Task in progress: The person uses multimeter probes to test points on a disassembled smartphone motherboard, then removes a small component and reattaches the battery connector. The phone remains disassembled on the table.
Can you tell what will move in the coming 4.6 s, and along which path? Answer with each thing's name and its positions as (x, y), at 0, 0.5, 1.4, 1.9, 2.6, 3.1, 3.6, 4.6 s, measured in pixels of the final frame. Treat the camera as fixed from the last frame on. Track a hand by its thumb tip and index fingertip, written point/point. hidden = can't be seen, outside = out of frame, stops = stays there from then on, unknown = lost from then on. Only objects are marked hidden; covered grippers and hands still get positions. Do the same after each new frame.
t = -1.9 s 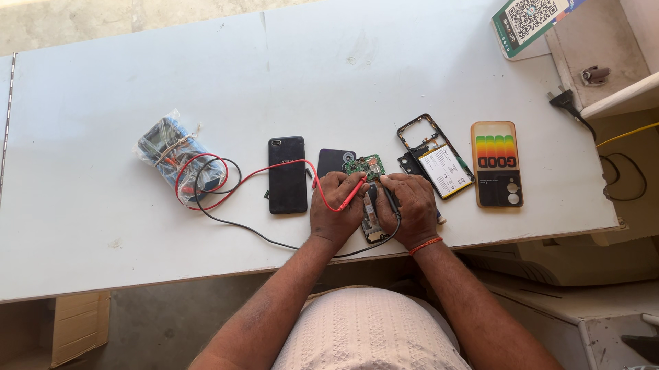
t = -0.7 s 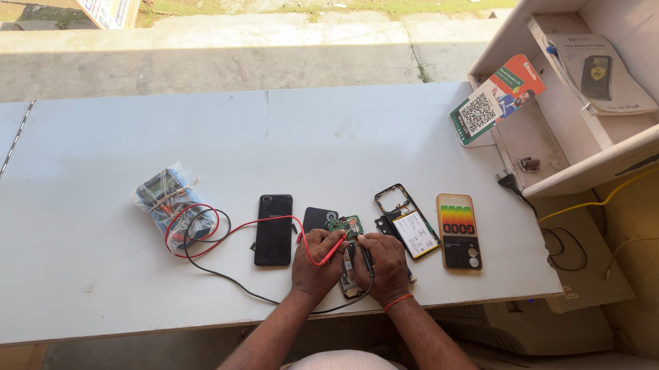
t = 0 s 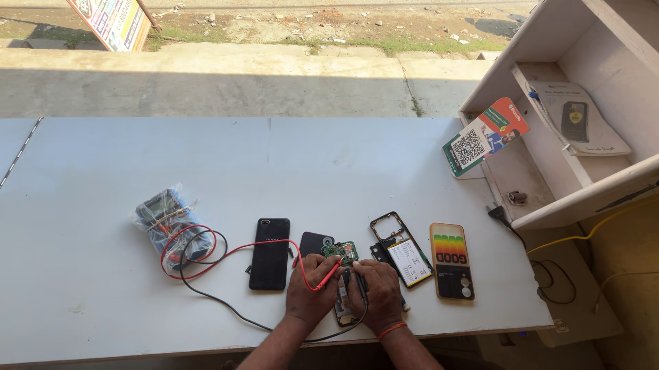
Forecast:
red multimeter probe: (329, 274) (329, 274) (329, 276) (329, 277) (330, 277) (329, 279) (324, 280) (318, 306)
left hand: (342, 271)/(338, 259) (343, 270)/(339, 259) (342, 272)/(339, 261) (342, 272)/(339, 262) (342, 272)/(338, 263) (341, 274)/(336, 264) (338, 268)/(336, 252) (335, 303)/(333, 278)
right hand: (353, 276)/(355, 265) (355, 275)/(357, 265) (356, 277)/(357, 266) (356, 278)/(357, 268) (356, 278)/(357, 268) (355, 279)/(356, 269) (350, 280)/(352, 268) (340, 287)/(337, 272)

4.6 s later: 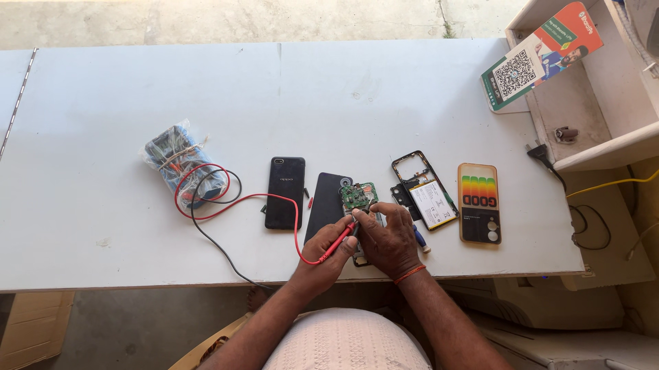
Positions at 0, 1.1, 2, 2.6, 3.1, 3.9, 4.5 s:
red multimeter probe: (337, 243) (312, 242) (295, 239) (286, 230) (283, 220) (287, 225) (287, 224)
black multimeter probe: hidden (337, 245) (322, 247) (323, 231) (321, 226) (320, 233) (321, 234)
left hand: (354, 240)/(352, 216) (326, 231)/(328, 219) (314, 238)/(306, 226) (294, 231)/(293, 227) (283, 219)/(287, 225) stops
right hand: (359, 226)/(356, 211) (347, 240)/(332, 222) (329, 244)/(317, 227) (333, 209)/(321, 204) (328, 200)/(324, 200) (332, 215)/(325, 215) (330, 215)/(326, 217)

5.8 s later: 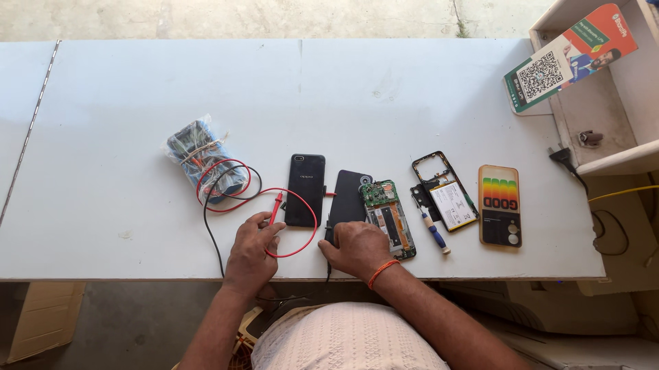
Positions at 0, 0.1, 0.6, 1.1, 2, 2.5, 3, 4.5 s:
black multimeter probe: (328, 238) (332, 239) (285, 228) (267, 218) stops
green phone motherboard: (379, 192) (379, 192) (379, 192) (379, 192) (378, 208) (391, 192) (388, 193) (400, 199)
opened smartphone chassis: (388, 222) (388, 222) (388, 222) (388, 222) (373, 238) (371, 227) stops
left hand: (278, 241)/(283, 222) (285, 253)/(287, 220) (296, 242)/(282, 224) (348, 265)/(341, 240) (387, 272)/(368, 254) (385, 266)/(368, 234) stops
right hand: (322, 244)/(343, 251) (328, 241)/(343, 249) (302, 230)/(303, 228) (395, 259)/(406, 238) (384, 225)/(393, 204) (403, 198)/(405, 187) (403, 195)/(399, 189) (414, 194)/(419, 179)

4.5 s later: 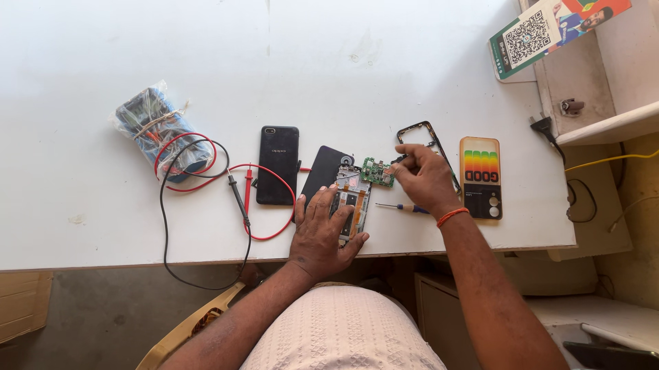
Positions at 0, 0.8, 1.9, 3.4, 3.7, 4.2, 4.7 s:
green phone motherboard: (378, 173) (373, 179) (359, 199) (353, 197) stops
opened smartphone chassis: (350, 201) (349, 217) stops
left hand: (364, 236)/(350, 208) (373, 193)/(356, 177) (359, 204)/(363, 187) (353, 197)/(353, 186) stops
right hand: (394, 167)/(399, 151) (385, 179)/(384, 167) (369, 194)/(364, 187) (369, 186)/(370, 183) (360, 191)/(360, 188) stops

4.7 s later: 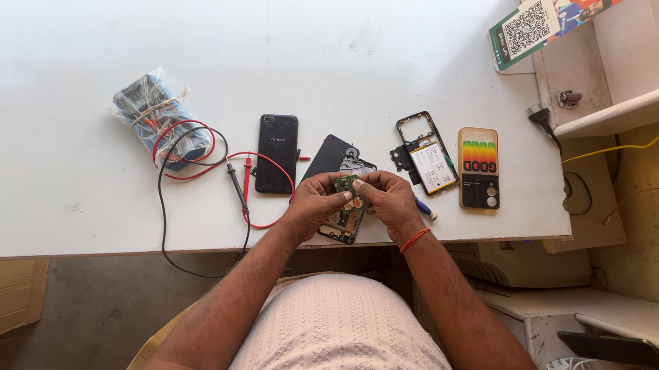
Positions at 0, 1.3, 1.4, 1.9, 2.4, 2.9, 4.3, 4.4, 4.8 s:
green phone motherboard: (348, 188) (348, 188) (348, 189) (351, 194) (351, 198) (350, 196) (362, 171) (369, 166) (356, 161)
left hand: (350, 193)/(351, 180) (353, 193)/(355, 179) (352, 192)/(354, 178) (345, 177)/(353, 181) (351, 182)/(354, 186) (344, 175)/(348, 178) (335, 175)/(341, 171) (335, 185)/(336, 174) (338, 207)/(334, 195)
right hand: (357, 183)/(359, 185) (358, 187)/(359, 186) (358, 186)/(358, 186) (357, 186)/(358, 186) (354, 189)/(357, 190) (368, 185)/(357, 184) (380, 176)/(377, 172) (385, 173)/(382, 168) (371, 162)/(370, 158)

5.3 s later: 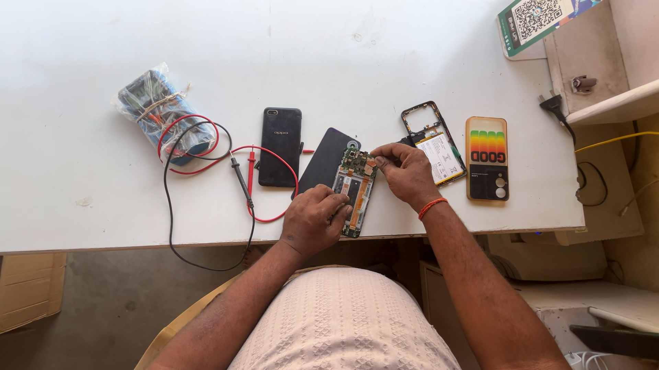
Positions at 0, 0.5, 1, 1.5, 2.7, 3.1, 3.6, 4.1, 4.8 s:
green phone motherboard: (359, 162) (358, 164) (358, 164) (356, 163) (356, 165) (355, 165) (353, 181) (353, 187) (354, 187)
left hand: (346, 209)/(344, 202) (347, 209)/(343, 203) (346, 209)/(342, 203) (346, 210)/(342, 204) (347, 211)/(343, 206) (346, 210)/(343, 206) (353, 186)/(350, 177) (349, 191)/(350, 189) (349, 193)/(349, 189)
right hand: (374, 158)/(371, 157) (374, 158)/(368, 158) (373, 160)/(367, 158) (366, 164)/(373, 157) (368, 166)/(370, 162) (366, 166)/(372, 162) (366, 176)/(362, 170) (358, 191)/(360, 182) (359, 191)/(363, 185)

